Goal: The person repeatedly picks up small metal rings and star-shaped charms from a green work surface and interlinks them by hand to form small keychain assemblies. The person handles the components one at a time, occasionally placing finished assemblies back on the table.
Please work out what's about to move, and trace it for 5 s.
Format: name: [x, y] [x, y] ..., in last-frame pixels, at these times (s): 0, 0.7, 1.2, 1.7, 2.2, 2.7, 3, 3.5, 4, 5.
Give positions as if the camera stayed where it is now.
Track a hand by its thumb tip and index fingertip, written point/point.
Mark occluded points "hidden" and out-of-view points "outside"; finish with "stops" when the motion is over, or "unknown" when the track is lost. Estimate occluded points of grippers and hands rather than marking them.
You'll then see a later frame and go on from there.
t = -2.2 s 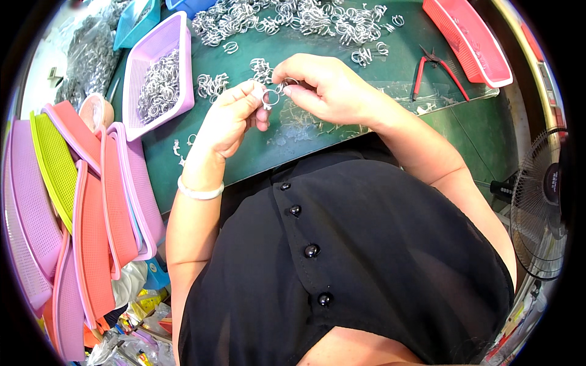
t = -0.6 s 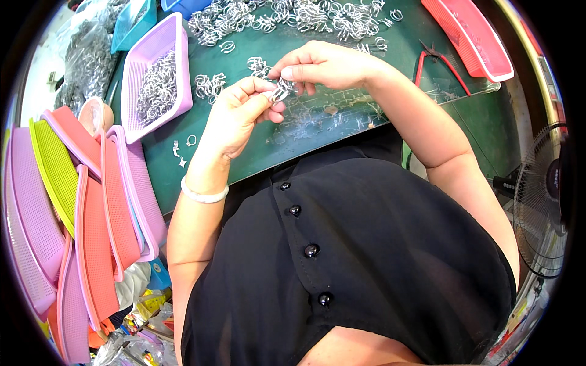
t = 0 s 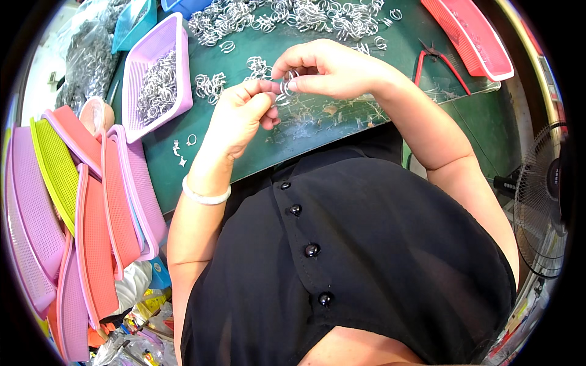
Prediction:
left hand: [270, 95]/[281, 92] [270, 87]/[276, 86] [271, 88]/[274, 87] [270, 86]/[274, 83] [271, 90]/[273, 84] [269, 90]/[271, 82] [272, 92]/[273, 88] [269, 90]/[271, 86] [272, 94]/[276, 90] [278, 114]/[278, 106]
right hand: [293, 88]/[280, 78] [289, 75]/[285, 73] [287, 74]/[285, 74] [287, 72]/[285, 72] [286, 67]/[290, 71] [289, 69]/[293, 74] [289, 72]/[292, 79] [288, 74]/[293, 78] [288, 76]/[295, 81] [297, 90]/[302, 94]

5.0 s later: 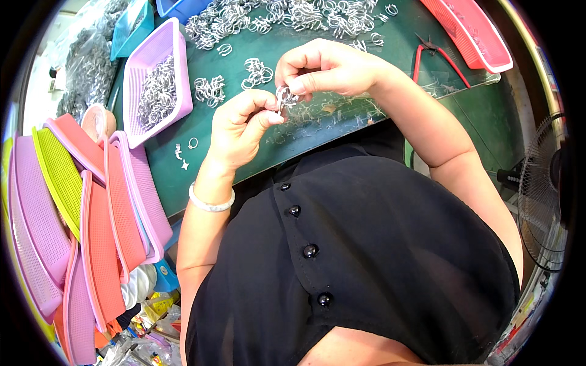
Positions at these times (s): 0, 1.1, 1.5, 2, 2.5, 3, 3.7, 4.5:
small bunch of interlinked silver rings: [286, 98] [276, 89] [274, 86] [282, 90] [284, 97] [288, 102] [286, 97] [279, 112]
left hand: [277, 114]/[276, 107] [258, 97]/[265, 96] [251, 92]/[260, 93] [264, 99]/[269, 101] [268, 107]/[272, 107] [277, 112]/[278, 114] [272, 104]/[280, 105] [269, 103]/[276, 112]
right hand: [293, 90]/[300, 94] [285, 95]/[268, 86] [286, 92]/[268, 83] [291, 96]/[270, 84] [291, 97]/[271, 84] [299, 89]/[273, 85] [294, 85]/[274, 78] [296, 102]/[269, 104]

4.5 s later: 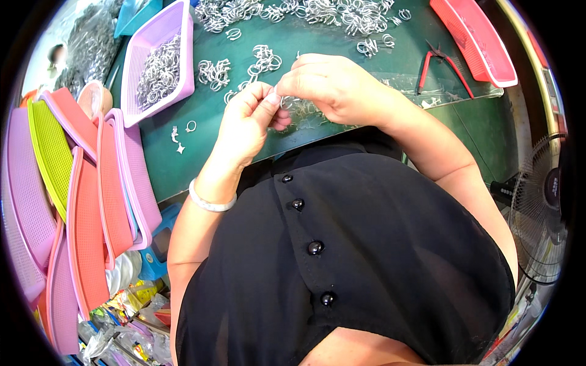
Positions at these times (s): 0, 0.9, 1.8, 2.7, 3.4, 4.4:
small bunch of interlinked silver rings: [287, 101] [292, 79] [291, 87] [291, 92] [332, 87] [356, 81]
single silver ring: hidden hidden hidden hidden [277, 73] outside
left hand: [277, 91]/[283, 100] [276, 83]/[281, 87] [275, 86]/[272, 88] [276, 86]/[279, 93] [264, 69]/[272, 75] outside
right hand: [306, 91]/[279, 91] [304, 70]/[295, 66] [310, 84]/[293, 80] unknown

